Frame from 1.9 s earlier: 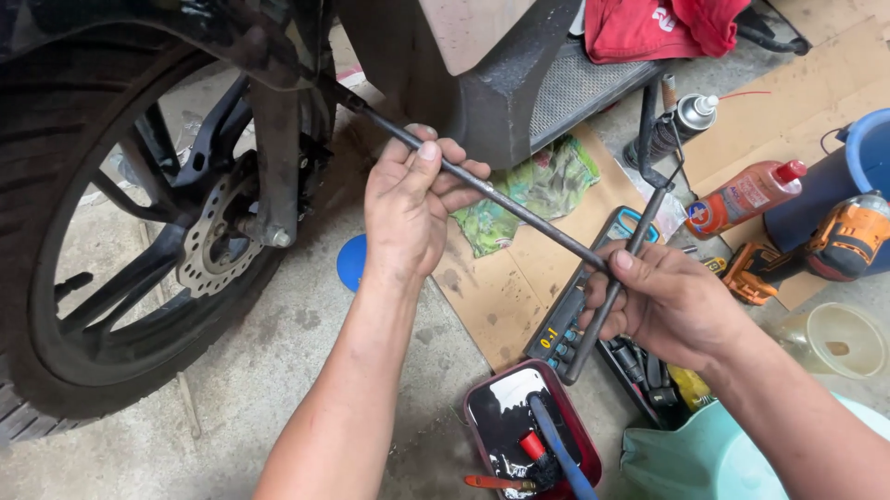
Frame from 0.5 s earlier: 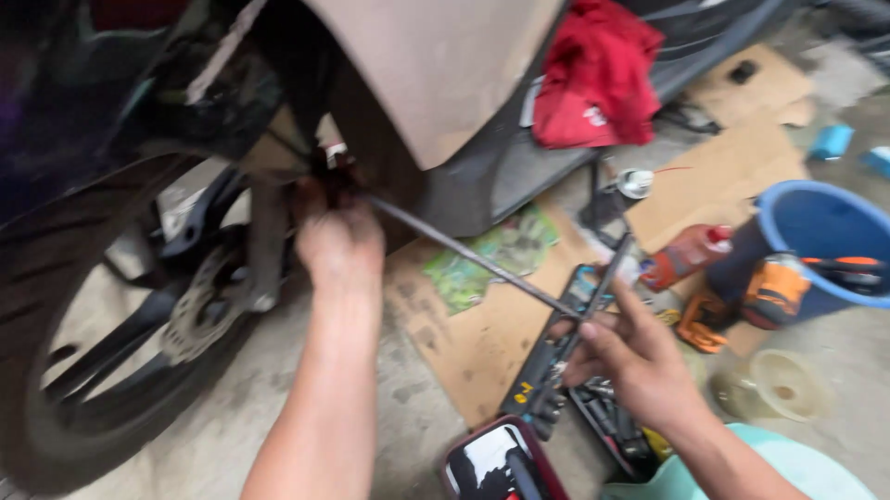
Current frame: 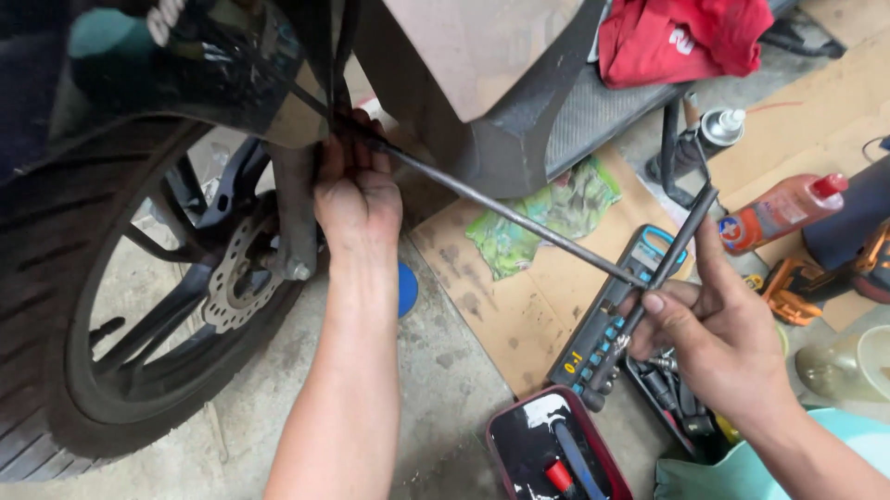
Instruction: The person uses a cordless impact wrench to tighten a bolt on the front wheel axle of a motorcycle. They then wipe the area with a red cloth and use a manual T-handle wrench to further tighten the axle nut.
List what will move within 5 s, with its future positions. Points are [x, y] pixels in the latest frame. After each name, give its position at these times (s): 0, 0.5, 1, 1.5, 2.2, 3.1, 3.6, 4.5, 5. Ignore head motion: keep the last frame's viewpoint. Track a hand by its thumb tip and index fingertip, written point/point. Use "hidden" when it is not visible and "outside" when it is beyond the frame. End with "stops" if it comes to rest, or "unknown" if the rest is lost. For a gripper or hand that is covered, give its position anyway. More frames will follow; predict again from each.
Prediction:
metal T-handle socket wrench: [521, 222] [520, 209] [504, 227] [511, 229] [521, 243] [537, 237] [530, 237] [512, 233] [511, 229]
left hand: [335, 136]/[335, 119] [333, 142]/[333, 124] [332, 148]/[328, 132] [330, 138]/[334, 122] [369, 161]/[384, 139] [489, 194]/[477, 182] [487, 187]/[472, 191] [414, 165]/[412, 149] [367, 160]/[395, 151]
right hand: [654, 302]/[710, 207] [650, 275]/[704, 192] [626, 308]/[658, 228] [629, 309]/[659, 228] [652, 312]/[621, 295] [687, 288]/[680, 385] [669, 321]/[661, 298] [621, 316]/[625, 287] [629, 308]/[618, 340]

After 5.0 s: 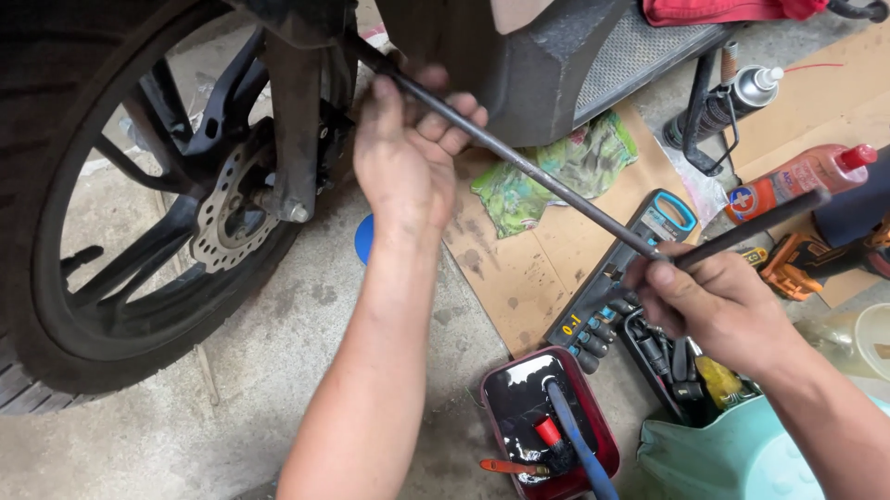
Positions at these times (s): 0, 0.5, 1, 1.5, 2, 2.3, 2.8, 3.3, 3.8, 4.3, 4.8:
metal T-handle socket wrench: [535, 172] [539, 180] [548, 190] [544, 187] [529, 187] [525, 181] [538, 197] [525, 210] [542, 200] [542, 191] [550, 186]
left hand: [380, 81]/[411, 73] [340, 49]/[343, 30] [367, 47]/[365, 41] [369, 58]/[353, 44] [367, 67]/[348, 56] [349, 71]/[338, 51] [340, 66]/[333, 40] [363, 70]/[357, 63] [342, 60]/[335, 45] [349, 57]/[329, 54] [341, 66]/[325, 45]
right hand: [652, 265]/[634, 298] [678, 265]/[661, 316] [704, 260]/[635, 333] [681, 258]/[661, 282] [670, 272]/[640, 265] [663, 254]/[633, 251] [670, 253]/[638, 277] [620, 337]/[633, 276] [653, 262]/[652, 323] [666, 269]/[652, 252] [669, 277]/[675, 235]

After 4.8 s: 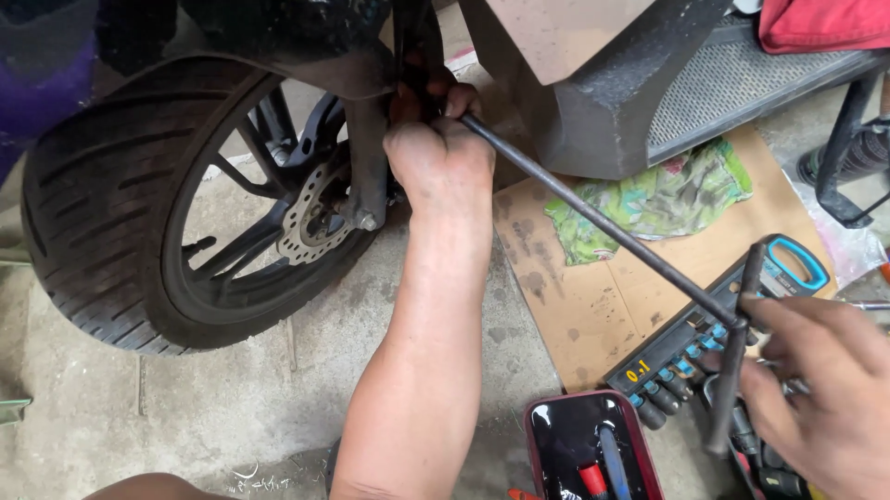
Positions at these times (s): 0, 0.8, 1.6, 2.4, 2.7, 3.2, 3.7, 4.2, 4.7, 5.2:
metal T-handle socket wrench: [605, 225] [616, 221] [608, 219] [604, 208] [602, 216] [611, 210] [629, 238] [629, 252] stops
small silver bolt: hidden hidden hidden hidden hidden [440, 95] [443, 83] [497, 194] [459, 219] [470, 79]
left hand: [417, 92]/[403, 74] [415, 87]/[400, 69] [416, 84]/[405, 63] [414, 88]/[411, 58] [433, 103]/[419, 80] [416, 103]/[424, 87] [443, 97]/[426, 77] [504, 206]/[500, 176] [465, 229]/[462, 216] [226, 304]/[36, 269]
right hand: [737, 347]/[751, 301] [787, 295]/[723, 326] [762, 295]/[723, 349] [738, 285]/[700, 325] [731, 300]/[692, 327] [727, 292]/[711, 282] [735, 287]/[718, 286] [675, 304]/[702, 298] [466, 228]/[470, 207] [478, 89]/[481, 73]

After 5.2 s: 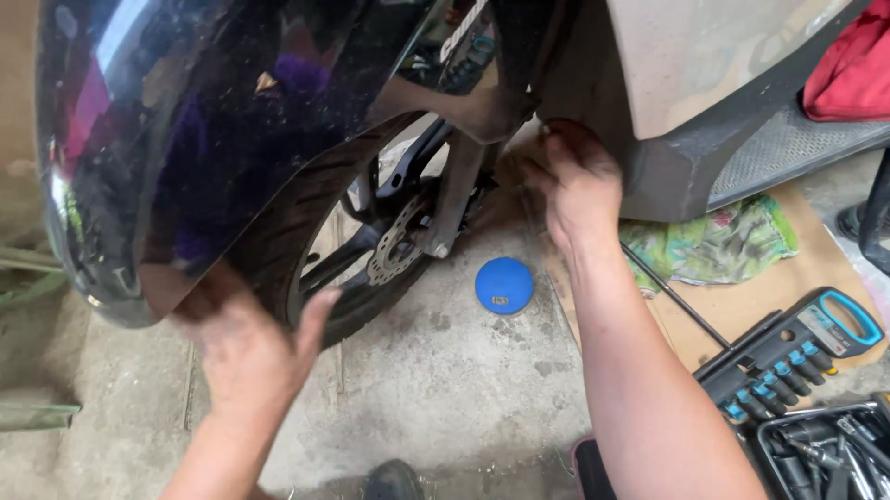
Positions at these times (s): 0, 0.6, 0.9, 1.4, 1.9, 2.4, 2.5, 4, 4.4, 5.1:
small silver bolt: [544, 129] [504, 151] [508, 147] hidden hidden hidden hidden hidden hidden hidden
motorcycle front wheel: [348, 236] [332, 222] [339, 224] [337, 221] [332, 216] stops
left hand: [336, 302]/[209, 257] [284, 247]/[178, 200] [287, 250]/[179, 210] [288, 251]/[179, 211] [292, 251]/[186, 202] [289, 253]/[177, 207] [289, 253]/[179, 209] [290, 257]/[181, 214] [290, 258]/[181, 212] [291, 255]/[185, 206]
right hand: [551, 137]/[554, 125] [508, 161]/[510, 152] [510, 152]/[520, 148] [502, 143]/[510, 136] [502, 140]/[509, 132] [497, 136]/[506, 129] [500, 135]/[507, 128] [512, 126]/[493, 150] [518, 115]/[494, 148] [509, 133]/[501, 152]

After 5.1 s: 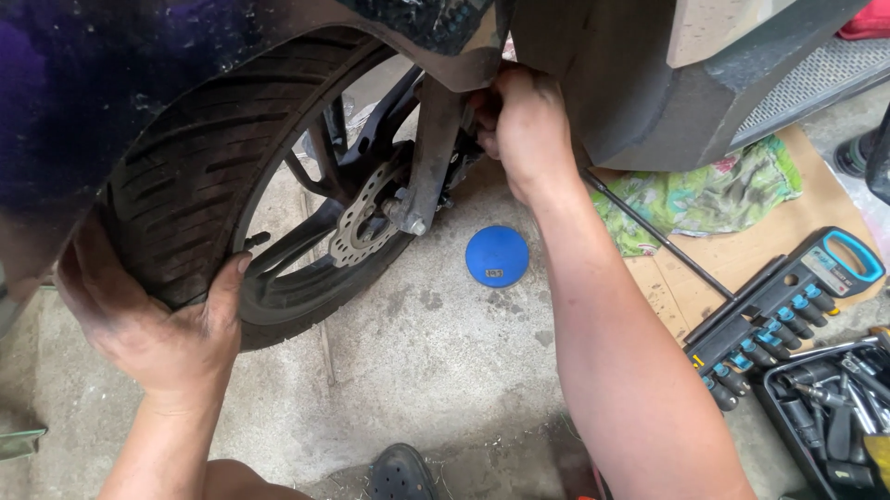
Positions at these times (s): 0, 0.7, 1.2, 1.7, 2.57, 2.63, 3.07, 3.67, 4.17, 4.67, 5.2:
metal T-handle socket wrench: [673, 249] [673, 249] [673, 249] [673, 249] [673, 249] [673, 249] [673, 249] [659, 235] [681, 250] [687, 159] [678, 165]
motorcycle front wheel: [299, 199] [298, 201] [299, 198] [299, 201] [298, 196] [296, 196] [295, 191] [320, 205] [299, 213] stops
left hand: [249, 259]/[92, 211] [250, 260]/[90, 215] [252, 257]/[97, 206] [252, 258]/[88, 208] [252, 258]/[99, 212] [251, 257]/[98, 212] [248, 255]/[92, 207] [291, 285]/[152, 277] [510, 304]/[503, 268] [510, 89]/[510, 78] [514, 109]/[499, 77]
right hand: [502, 81]/[494, 106] [505, 60]/[493, 84] [506, 93]/[490, 107] [508, 73]/[500, 89] [507, 95]/[513, 91] [512, 91]/[507, 99] [510, 76]/[498, 102] [719, 282]/[716, 277] [786, 303]/[767, 268] [815, 223]/[793, 187] [774, 236]/[761, 193]

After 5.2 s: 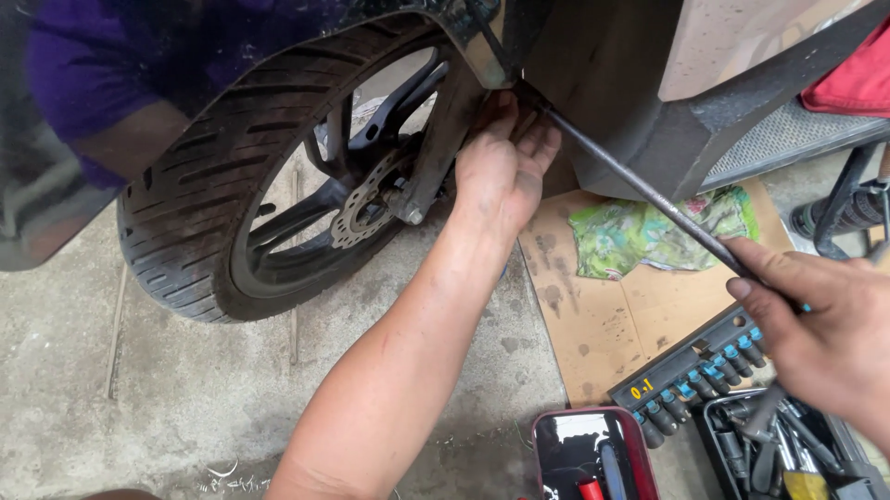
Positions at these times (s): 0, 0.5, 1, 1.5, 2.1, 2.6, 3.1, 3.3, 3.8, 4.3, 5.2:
metal T-handle socket wrench: [661, 203] [687, 223] [710, 225] [697, 224] [699, 218] [703, 217] [706, 229] [707, 218] [706, 227] [684, 227] [667, 239]
left hand: [518, 127]/[510, 95] [676, 194]/[670, 185] [668, 165]/[668, 175] [669, 193]/[664, 188] [672, 189]/[664, 186] [661, 187]/[666, 160] [676, 184]/[655, 191] [676, 187]/[683, 171] [692, 175]/[653, 190] [638, 172]/[645, 155] [650, 176]/[610, 189]
right hand: [735, 281]/[729, 241] [809, 298]/[821, 263] [801, 334]/[855, 276] [879, 319]/[876, 341] [850, 328]/[840, 340] [860, 319]/[851, 389] [833, 327]/[823, 327] [883, 312]/[863, 400] [804, 332]/[780, 332] [817, 306]/[776, 363] [790, 356]/[829, 340]

